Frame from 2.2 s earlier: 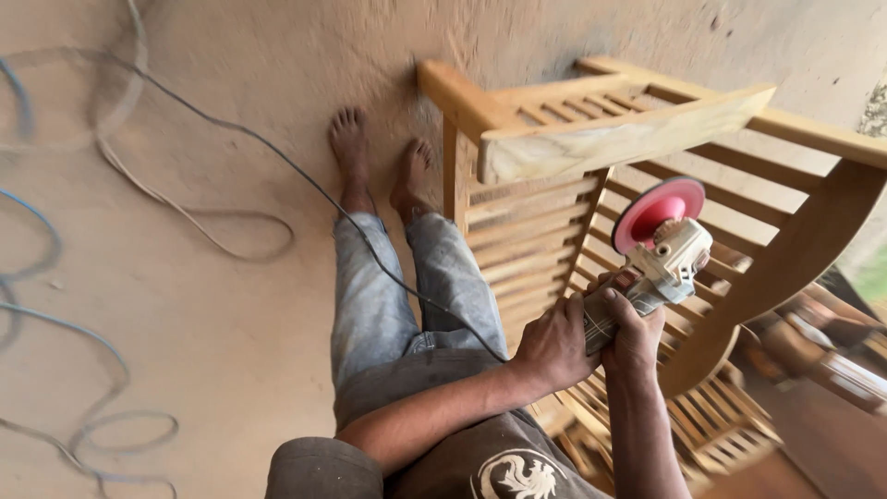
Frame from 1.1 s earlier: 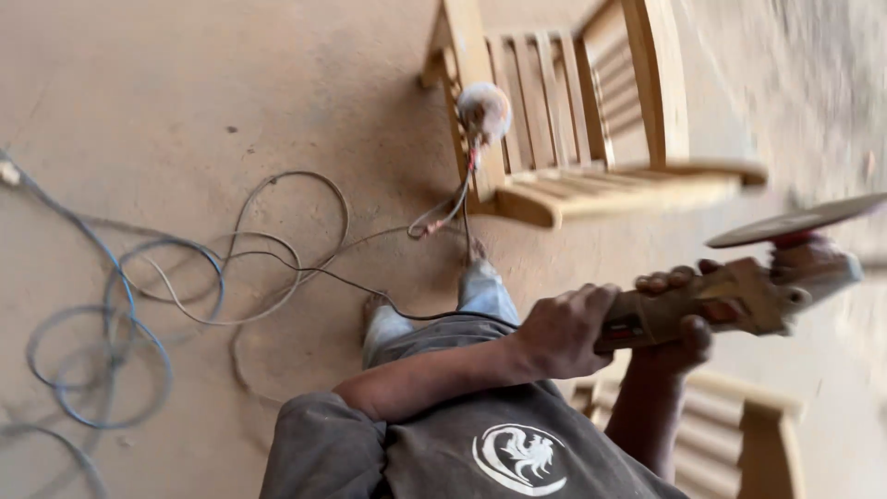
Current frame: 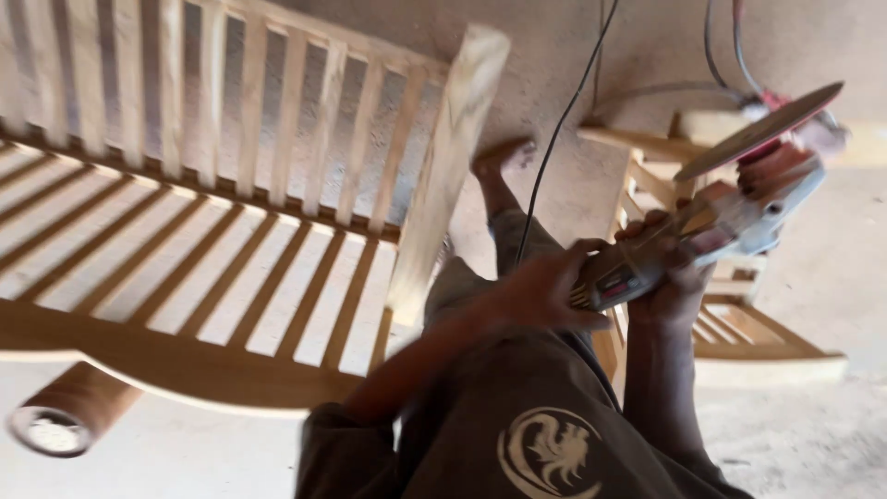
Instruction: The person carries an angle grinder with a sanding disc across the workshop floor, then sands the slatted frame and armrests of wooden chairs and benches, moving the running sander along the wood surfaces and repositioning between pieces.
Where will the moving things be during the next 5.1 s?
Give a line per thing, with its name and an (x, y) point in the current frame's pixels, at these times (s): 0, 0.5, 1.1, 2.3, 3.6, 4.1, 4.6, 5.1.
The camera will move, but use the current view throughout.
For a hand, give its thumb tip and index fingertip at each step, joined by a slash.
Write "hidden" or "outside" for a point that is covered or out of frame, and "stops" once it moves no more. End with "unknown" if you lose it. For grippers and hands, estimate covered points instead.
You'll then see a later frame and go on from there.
angle grinder with red sanding disc: (714, 222) (689, 389) (567, 262) (520, 130) (511, 169) (497, 202) (490, 252) (512, 154)
black power cord: (552, 146) (302, 290) (316, 273) stops
left hand: (597, 325)/(594, 255) (199, 297)/(194, 282) (394, 359)/(368, 329) (544, 190)/(497, 180) (535, 219)/(486, 191) (521, 255)/(476, 245) (507, 304)/(468, 291) (529, 217)/(490, 202)
right hand: (669, 252)/(682, 203) (671, 394)/(669, 349) (555, 279)/(554, 247) (512, 144)/(501, 151) (505, 179)/(492, 189) (490, 213)/(478, 223) (482, 263)/(468, 269) (500, 163)/(489, 169)

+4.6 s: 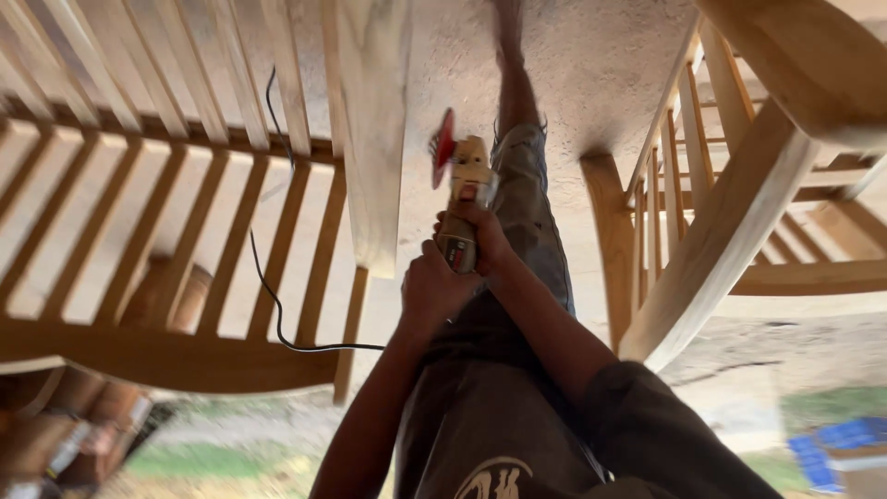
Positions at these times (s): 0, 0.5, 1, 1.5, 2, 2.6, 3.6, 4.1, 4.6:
angle grinder with red sanding disc: (466, 191) (473, 51) outside (457, 42) (447, 123) (433, 203) (433, 169) (424, 225) (418, 253)
left hand: (484, 268)/(438, 251) (497, 170)/(441, 145) (494, 102)/(430, 83) (484, 151)/(424, 131) (471, 215)/(420, 197) (456, 280)/(412, 266) (457, 253)/(406, 234) (445, 299)/(401, 281) (436, 317)/(397, 301)
right hand: (458, 205)/(444, 210) (456, 71)/(444, 77) outside/(435, 12) (442, 56)/(423, 77) (435, 135)/(421, 149) (423, 214)/(414, 223) (422, 176)/(409, 177) (416, 234)/(408, 233) (411, 260)/(403, 259)

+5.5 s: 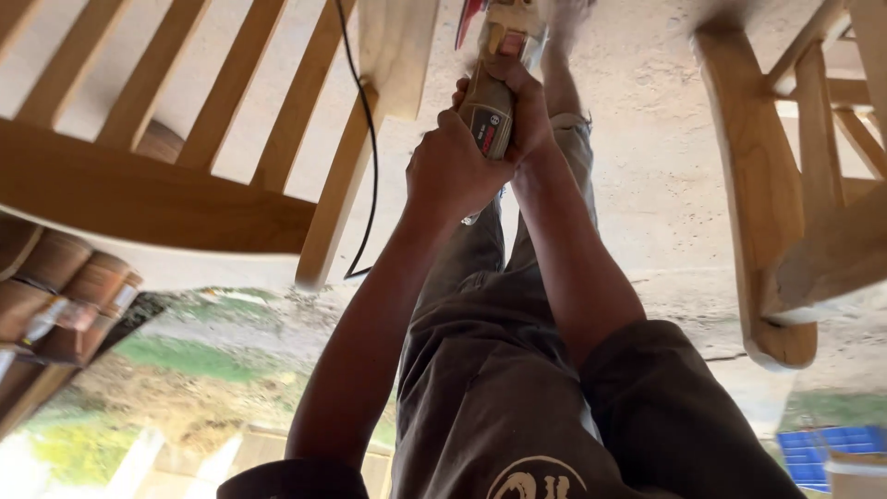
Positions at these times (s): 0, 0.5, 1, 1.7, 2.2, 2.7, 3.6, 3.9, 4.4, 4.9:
angle grinder with red sanding disc: (504, 53) (470, 100) (456, 138) (446, 164) (452, 188) (451, 153) (509, 191) (610, 266) outside hidden
black power cord: (370, 118) (370, 118) (370, 118) (370, 118) (370, 118) (370, 118) (351, 255) (373, 235) (468, 155) (522, 168)
left hand: (516, 168)/(452, 135) (490, 195)/(432, 168) (471, 224)/(426, 196) (461, 241)/(419, 219) (458, 259)/(423, 233) (462, 232)/(419, 208) (510, 273)/(474, 231) (566, 342)/(546, 281) outside unknown
right hand: (494, 62)/(476, 69) (461, 104)/(446, 112) (448, 143)/(435, 150) (439, 170)/(428, 175) (445, 192)/(438, 195) (444, 157)/(434, 159) (513, 198)/(498, 196) (636, 261)/(603, 237) outside unknown

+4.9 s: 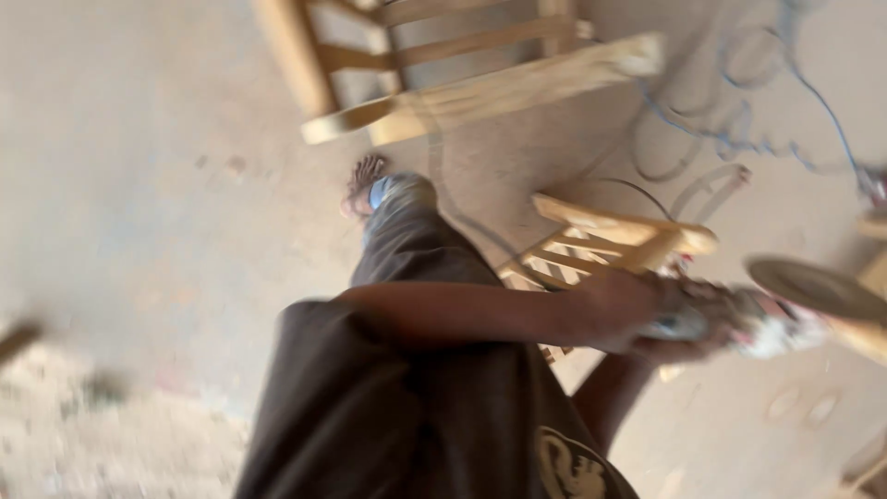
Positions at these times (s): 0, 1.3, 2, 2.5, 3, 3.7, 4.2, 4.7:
angle grinder with red sanding disc: (741, 316) outside outside outside outside outside outside outside
black power cord: (464, 215) outside (804, 1) outside outside outside outside outside
left hand: (663, 331)/(679, 299) (876, 127)/outside outside outside outside outside outside outside
right hand: (687, 285)/(701, 270) outside outside outside outside outside unknown

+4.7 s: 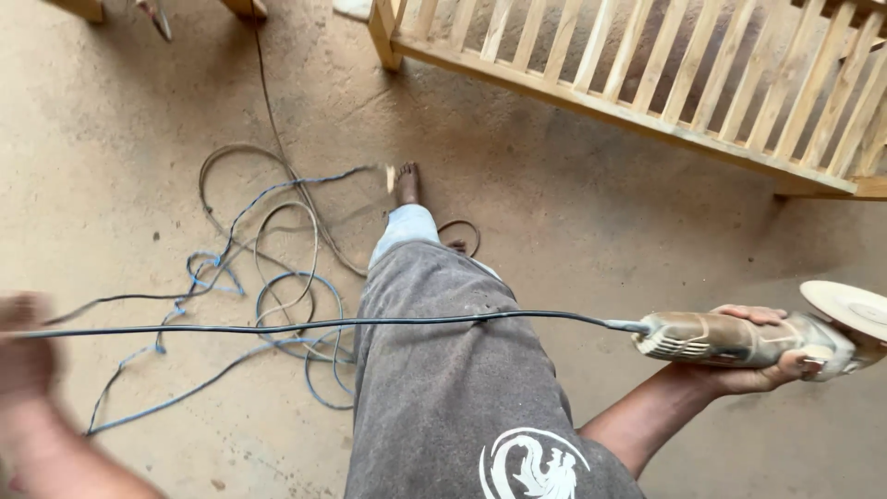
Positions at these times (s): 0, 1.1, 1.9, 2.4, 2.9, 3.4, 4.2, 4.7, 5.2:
angle grinder with red sanding disc: (783, 342) (689, 389) (862, 380) outside outside outside outside outside outside
black power cord: (319, 324) (465, 148) (652, 204) (784, 174) outside outside outside outside outside
left hand: (49, 307)/(51, 299) (591, 347)/(635, 323) (756, 366)/(783, 335) (825, 331)/(827, 307) outside outside outside outside outside
right hand: (810, 357)/(797, 321) (666, 368)/(668, 365) (857, 373)/(839, 358) outside/(881, 333) outside outside outside outside outside

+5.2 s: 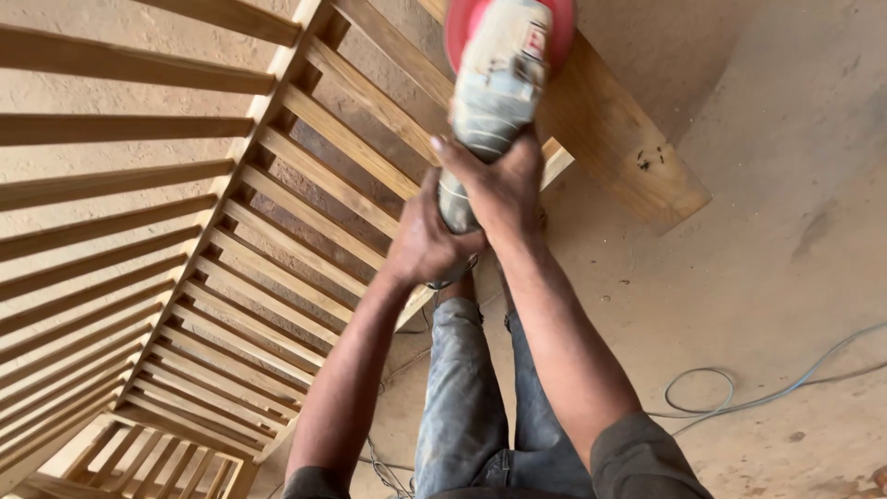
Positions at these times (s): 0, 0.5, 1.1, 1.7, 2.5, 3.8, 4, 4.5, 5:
angle grinder with red sanding disc: (496, 86) (477, 72) (547, 150) (589, 201) (653, 285) (482, 59) (530, 106) (551, 148) (597, 195)
black power cord: (446, 284) (439, 277) (437, 326) (453, 422) (466, 341) (447, 266) (447, 286) (465, 308) (468, 369)
left hand: (488, 236)/(457, 171) (466, 216)/(447, 155) (519, 270)/(501, 212) (557, 304)/(533, 245) (596, 355)/(586, 298) (454, 197)/(444, 135) (496, 236)/(479, 169) (520, 265)/(504, 208) (561, 300)/(538, 230)
right hand: (439, 142)/(475, 100) (420, 109)/(453, 81) (496, 181)/(519, 151) (548, 229)/(561, 209) (619, 296)/(628, 283) (425, 72)/(448, 55) (470, 135)/(495, 112) (499, 180)/(516, 158) (553, 221)/(566, 201)

